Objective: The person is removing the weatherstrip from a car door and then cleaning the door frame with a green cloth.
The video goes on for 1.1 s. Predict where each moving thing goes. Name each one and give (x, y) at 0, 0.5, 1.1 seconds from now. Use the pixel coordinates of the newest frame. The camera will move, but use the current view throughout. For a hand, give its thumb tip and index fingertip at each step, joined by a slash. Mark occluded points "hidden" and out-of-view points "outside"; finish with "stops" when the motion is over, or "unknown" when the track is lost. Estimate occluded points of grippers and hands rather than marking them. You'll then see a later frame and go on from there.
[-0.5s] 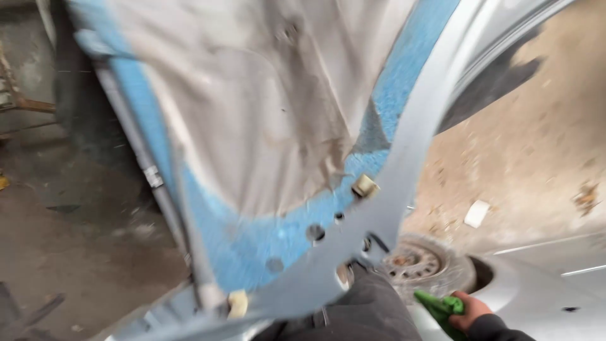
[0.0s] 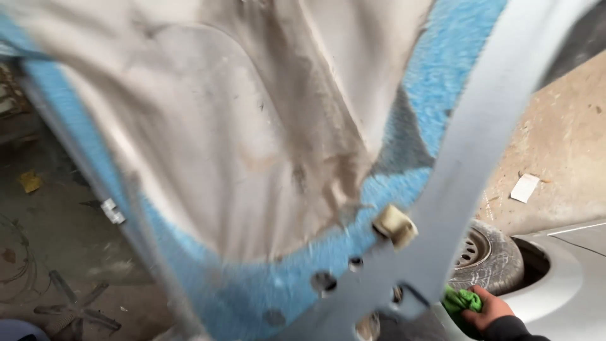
green cloth: (460, 303) (464, 306) outside
right hand: (467, 314)/(473, 284) (485, 324)/(476, 300) outside

